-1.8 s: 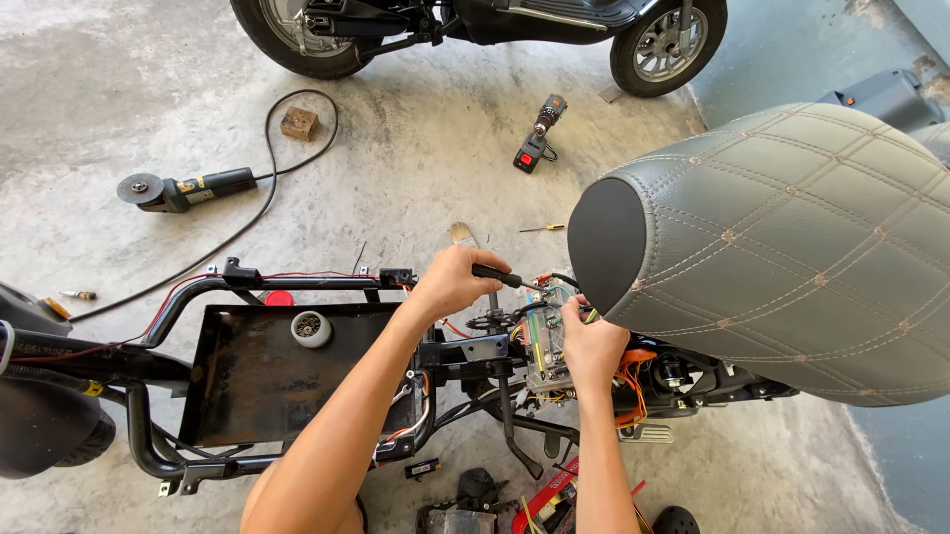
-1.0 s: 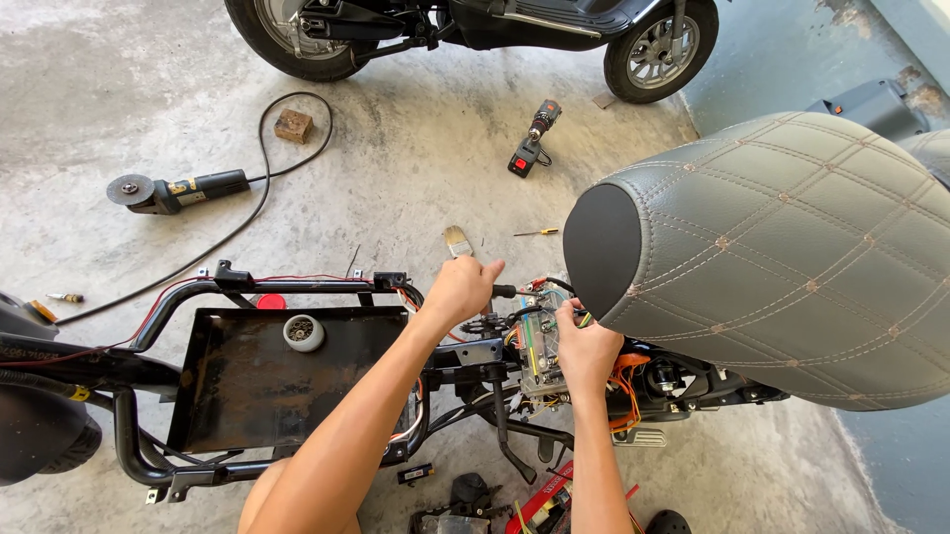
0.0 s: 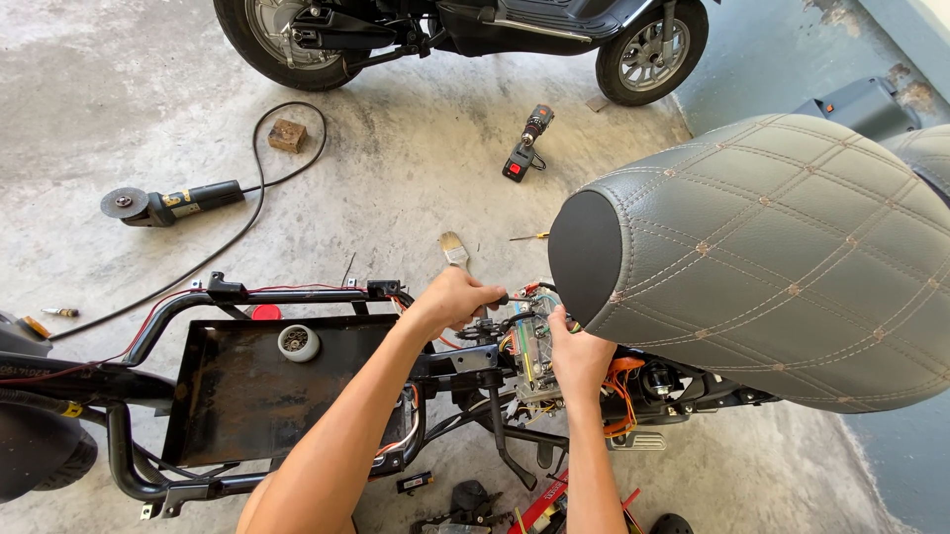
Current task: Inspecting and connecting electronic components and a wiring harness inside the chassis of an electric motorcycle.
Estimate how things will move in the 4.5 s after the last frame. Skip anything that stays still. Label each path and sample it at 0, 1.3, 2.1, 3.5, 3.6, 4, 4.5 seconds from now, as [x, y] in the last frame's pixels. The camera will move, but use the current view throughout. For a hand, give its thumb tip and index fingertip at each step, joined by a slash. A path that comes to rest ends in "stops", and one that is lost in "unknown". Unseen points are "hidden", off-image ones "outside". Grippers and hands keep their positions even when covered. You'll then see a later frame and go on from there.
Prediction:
black-handled screwdriver: [500, 298] [501, 293] [495, 306] [506, 323] stops
left hand: [501, 294]/[495, 309] [503, 305]/[497, 295] [502, 317]/[487, 311] [507, 335]/[506, 316] [519, 322]/[497, 325] [511, 339]/[505, 321] [510, 322]/[495, 337]
right hand: [559, 305]/[578, 296] [561, 307]/[580, 296] [563, 306]/[590, 291] [559, 329]/[565, 325] stops

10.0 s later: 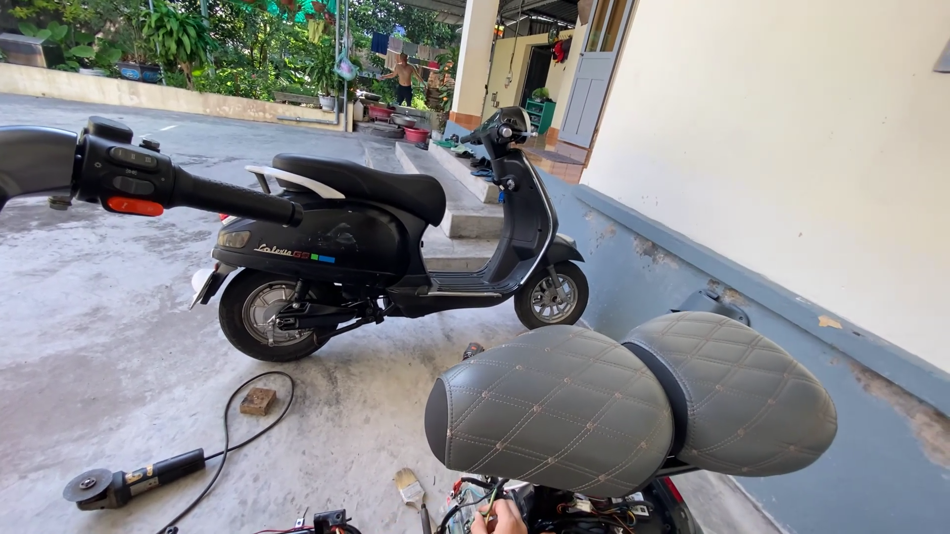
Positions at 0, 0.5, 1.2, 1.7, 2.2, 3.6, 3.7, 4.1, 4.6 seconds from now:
black-handled screwdriver: hidden outside outside outside outside [424, 531] [427, 531] [447, 530] [456, 524]

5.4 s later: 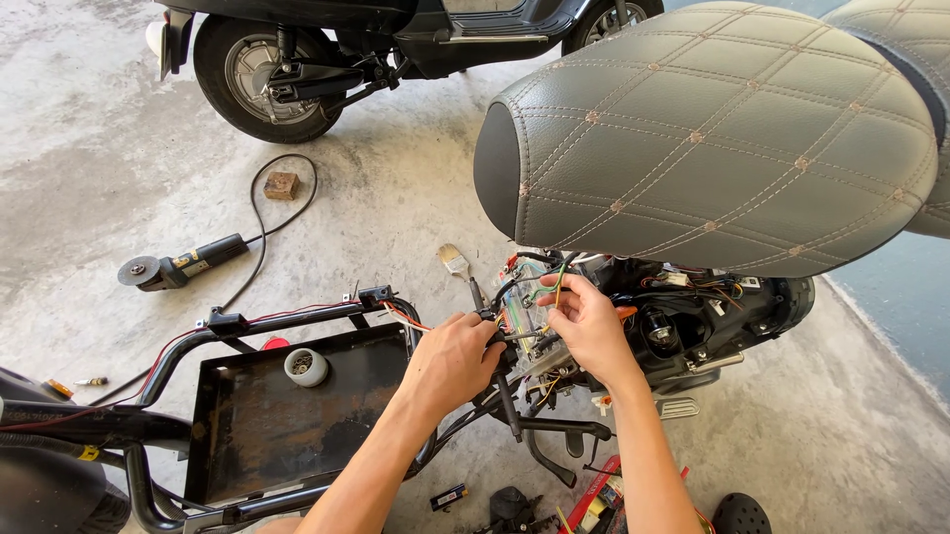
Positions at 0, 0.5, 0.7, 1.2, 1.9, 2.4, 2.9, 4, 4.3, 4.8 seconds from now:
left hand: [501, 347]/[487, 341] [509, 337]/[497, 331] [505, 328]/[488, 343] [485, 313]/[472, 344] [495, 336]/[488, 329] [496, 330]/[480, 344] [491, 323]/[477, 344] [497, 330]/[487, 330] [496, 336]/[481, 348] [506, 344]/[497, 354]

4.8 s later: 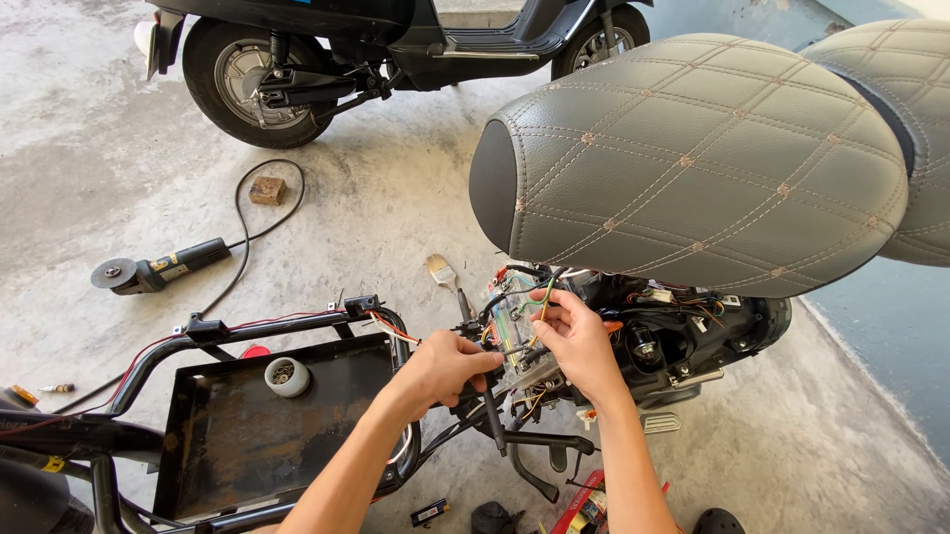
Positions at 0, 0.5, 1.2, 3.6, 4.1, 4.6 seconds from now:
black-handled screwdriver: [496, 356] [491, 358] [462, 350] [343, 404] [347, 440] [347, 440]
small silver wrench: hidden hidden hidden [380, 387] [485, 346] [507, 346]
left hand: [497, 358]/[488, 368] [495, 372]/[503, 346] [467, 366]/[451, 361] [324, 408]/[326, 406] [478, 355]/[474, 366] [497, 352]/[493, 364]

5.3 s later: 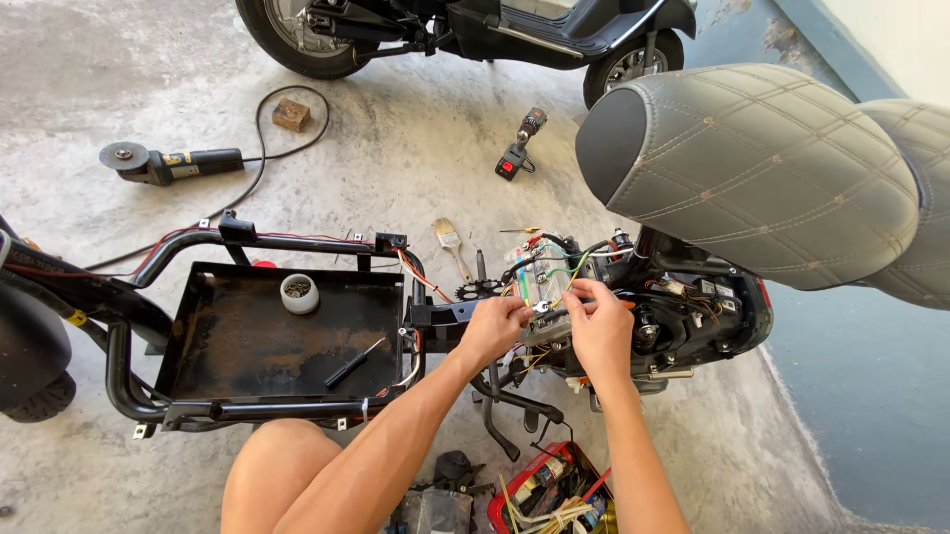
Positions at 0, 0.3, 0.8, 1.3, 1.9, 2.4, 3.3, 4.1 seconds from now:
small silver wrench: [534, 309] [535, 308] [535, 308] [535, 308] [526, 287] [533, 288] [531, 288] [521, 262]
left hand: [531, 309]/[526, 313] [528, 308]/[527, 308] [532, 308]/[526, 310] [529, 309]/[525, 310] [523, 287]/[518, 299] [532, 288]/[528, 303] [530, 287]/[523, 304] [518, 257]/[512, 270]
right hand: [564, 295]/[576, 284] [564, 290]/[576, 285] [564, 288]/[573, 281] [562, 288]/[572, 280] [557, 273]/[566, 280] [555, 274]/[563, 280] [556, 276]/[562, 277] [554, 251]/[556, 262]

